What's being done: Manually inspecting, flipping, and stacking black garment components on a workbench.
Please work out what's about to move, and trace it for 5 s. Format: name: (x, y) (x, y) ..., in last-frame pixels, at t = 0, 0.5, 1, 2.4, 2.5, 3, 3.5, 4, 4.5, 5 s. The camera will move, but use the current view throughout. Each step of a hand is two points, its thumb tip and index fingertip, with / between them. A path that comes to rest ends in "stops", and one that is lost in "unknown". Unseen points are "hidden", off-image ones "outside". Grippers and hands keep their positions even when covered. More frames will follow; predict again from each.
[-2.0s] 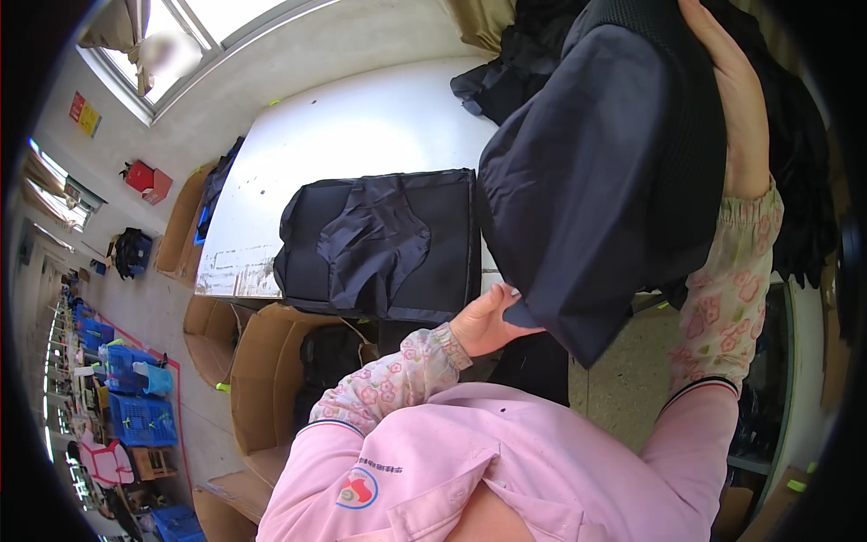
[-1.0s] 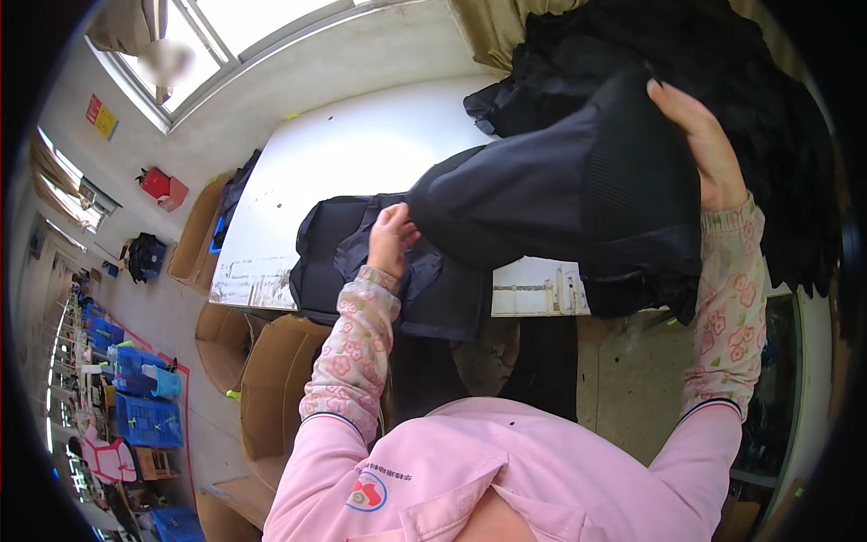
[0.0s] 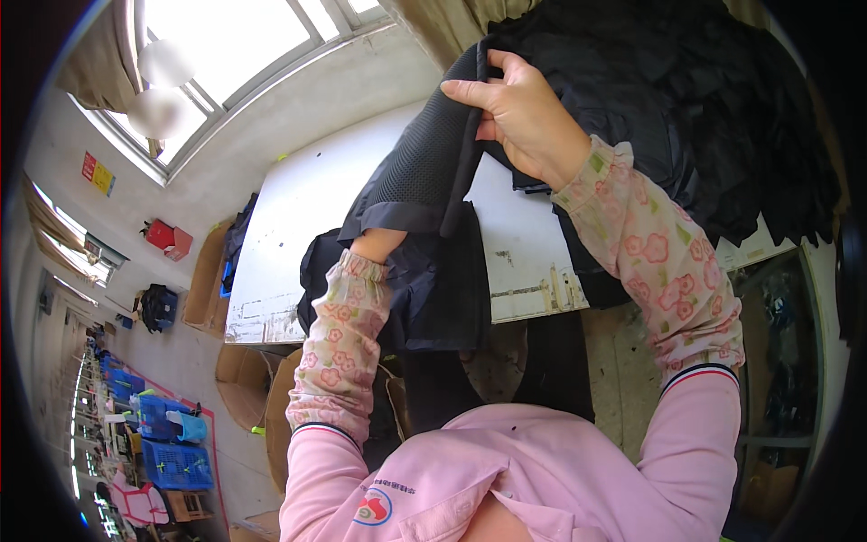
black fabric panel with mesh ends: (423, 190) (464, 212) (411, 178) (387, 284) (389, 283) (392, 279) (379, 276) stops
black fabric panel with mesh ends: hidden hidden hidden (586, 140) (586, 140) (586, 140) (574, 149) (533, 190) (507, 295) (494, 327)
left hand: (417, 194)/(412, 164) (434, 295)/(432, 278) (434, 312)/(458, 318) unknown
right hand: (449, 85)/(473, 61) (487, 57)/(499, 42) (360, 10)/outside (460, 237)/(458, 230) (464, 203)/(462, 198) (479, 227)/(479, 214) (575, 197)/(572, 188) (575, 130)/(568, 129) (521, 260)/(522, 229) (527, 282)/(525, 252)

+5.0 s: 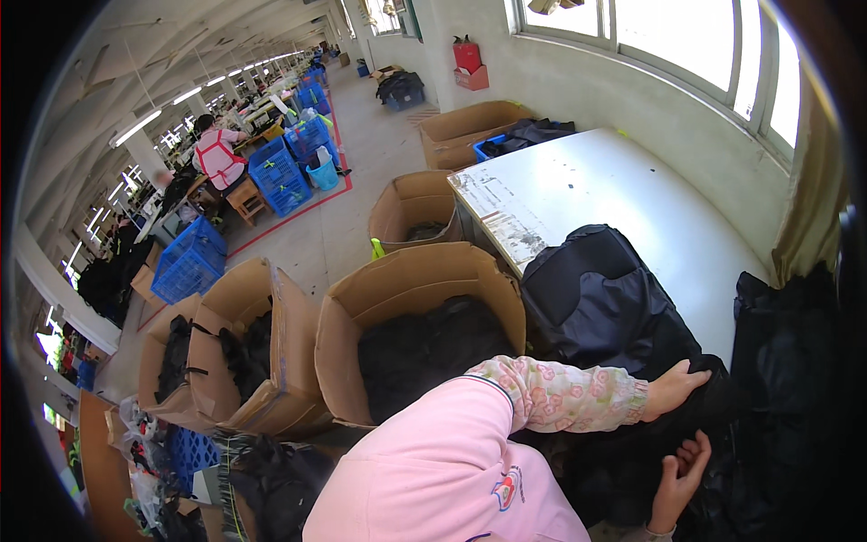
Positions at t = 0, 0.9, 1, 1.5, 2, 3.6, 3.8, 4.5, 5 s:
black fabric panel with mesh ends: (637, 447) (671, 489) (680, 488) (697, 448) (725, 454) (685, 437) (731, 419) (675, 322) (643, 307)
left hand: (711, 377)/(709, 381) (631, 483)/(644, 479) (645, 464)/(663, 461) (667, 387)/(687, 392) (726, 392)/(728, 408) (650, 318)/(662, 329) (663, 295)/(669, 305) (649, 400)/(651, 410) (575, 229)/(574, 230)
right hand: (678, 451)/(699, 435) (715, 438)/(718, 436) (704, 454)/(709, 449) (707, 509)/(716, 499) (727, 457)/(744, 445) (736, 483)/(740, 477) (770, 480)/(772, 461) (764, 144)/(761, 160) (691, 375)/(714, 360)

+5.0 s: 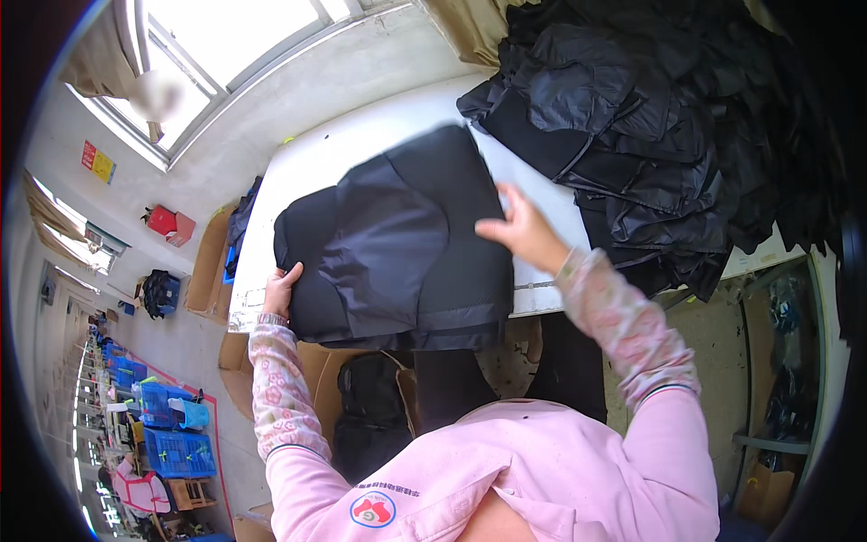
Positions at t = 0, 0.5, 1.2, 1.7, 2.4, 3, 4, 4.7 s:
black fabric panel with mesh ends: (390, 247) (395, 266) (410, 258) stops
black fabric panel with mesh ends: (583, 115) (583, 115) (588, 117) (570, 226) (532, 291) (558, 312) (588, 183) (473, 291)
left hand: (301, 265)/(305, 264) (484, 319)/(474, 273) (489, 253)/(458, 196) (506, 202)/(509, 178) (507, 221)/(514, 207) (501, 271)/(524, 248) (476, 331)/(506, 287) (384, 230)/(440, 218)
right hand: (479, 229)/(488, 190) (493, 256)/(505, 230) (608, 100)/(606, 98) (598, 113)/(610, 90) (554, 251)/(546, 248) (593, 172)/(594, 167) (657, 63)/(633, 57) (586, 221)/(594, 215)

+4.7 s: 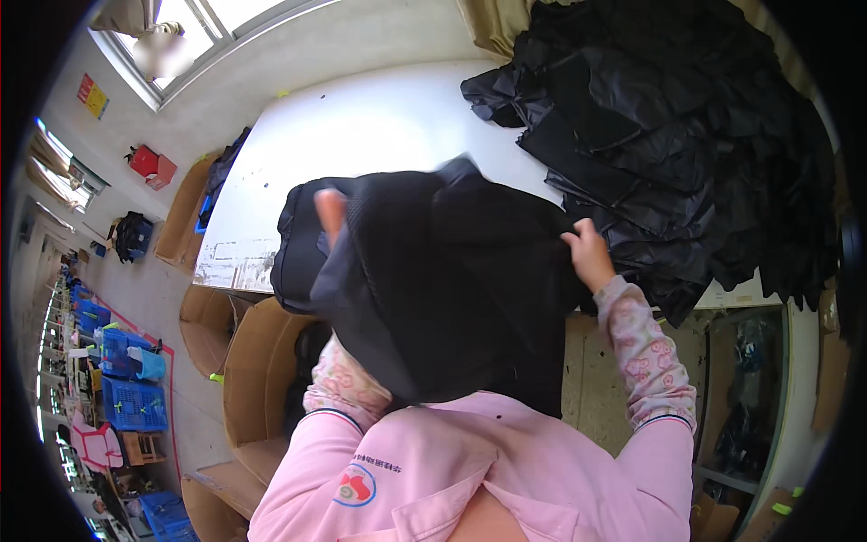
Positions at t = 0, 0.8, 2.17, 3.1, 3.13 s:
black fabric panel with mesh ends: (440, 278) (510, 164) (371, 197) (362, 247) (362, 247)
left hand: (359, 203)/(419, 199) (486, 97)/(455, 64) (276, 230)/(274, 219) unknown
right hand: (566, 226)/(574, 220) (632, 170)/(634, 157) (497, 200)/(497, 168) (598, 153)/(593, 146) (597, 158)/(592, 154)

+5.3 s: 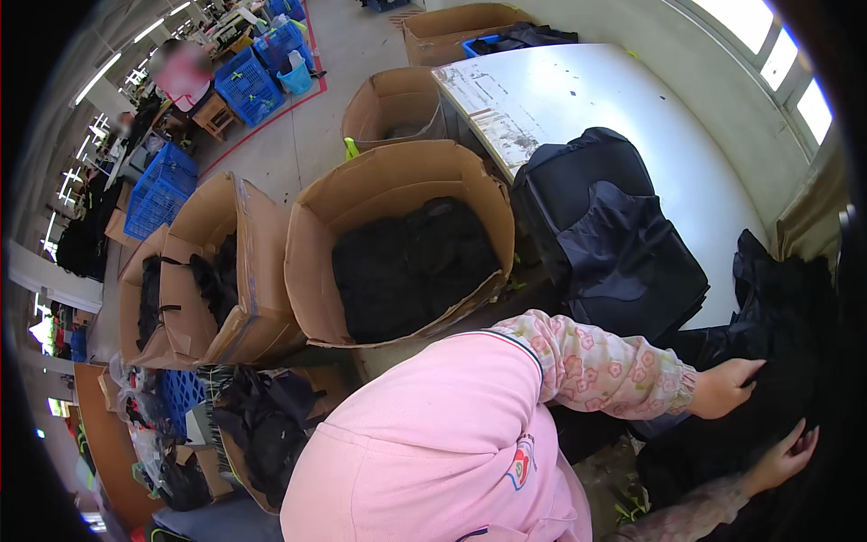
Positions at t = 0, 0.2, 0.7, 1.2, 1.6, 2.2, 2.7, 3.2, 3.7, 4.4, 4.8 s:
black fabric panel with mesh ends: (738, 427) (709, 420) (717, 375) (714, 450) (730, 439) (739, 417) (749, 439) (786, 435) (699, 366) (791, 414) (797, 383)
left hand: (754, 393)/(772, 381) (739, 368)/(747, 350) (727, 346)/(731, 348) (634, 412)/(646, 400) (708, 383)/(724, 382) (750, 290)/(747, 316) (733, 257)/(733, 290) (669, 387)/(674, 399) (694, 231)/(722, 285) (808, 375)/(826, 339) (821, 349)/(837, 316)

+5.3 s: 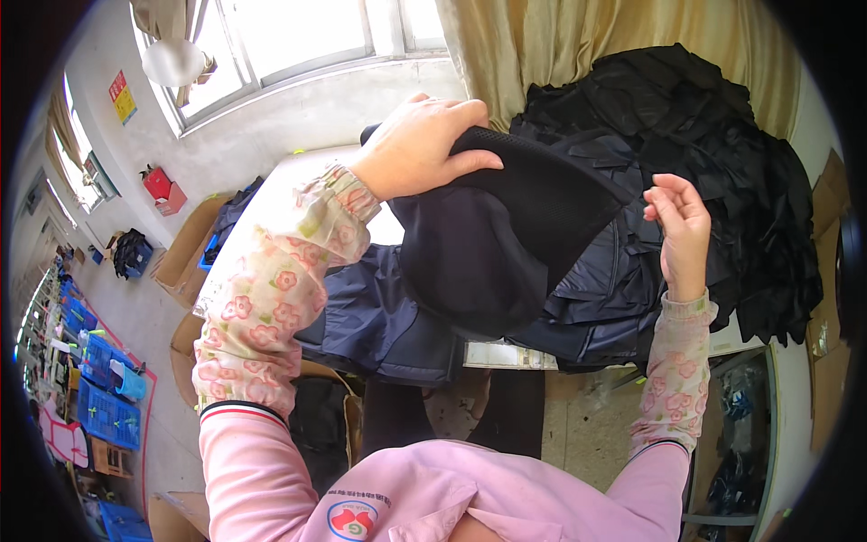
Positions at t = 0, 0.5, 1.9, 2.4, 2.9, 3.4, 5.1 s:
black fabric panel with mesh ends: (501, 230) (492, 245) (394, 244) (377, 303) (362, 301) stops
black fabric panel with mesh ends: hidden hidden hidden (589, 256) (573, 250) (549, 245) (569, 218)
left hand: (498, 167)/(477, 132) (488, 168)/(491, 148) (279, 264)/(282, 250) (372, 303)/(367, 272) unknown
right hand: (653, 193)/(650, 179) (554, 202)/(556, 173) (479, 179)/(476, 141) (446, 335)/(462, 312) (589, 287)/(585, 272) (589, 208)/(581, 195) unknown

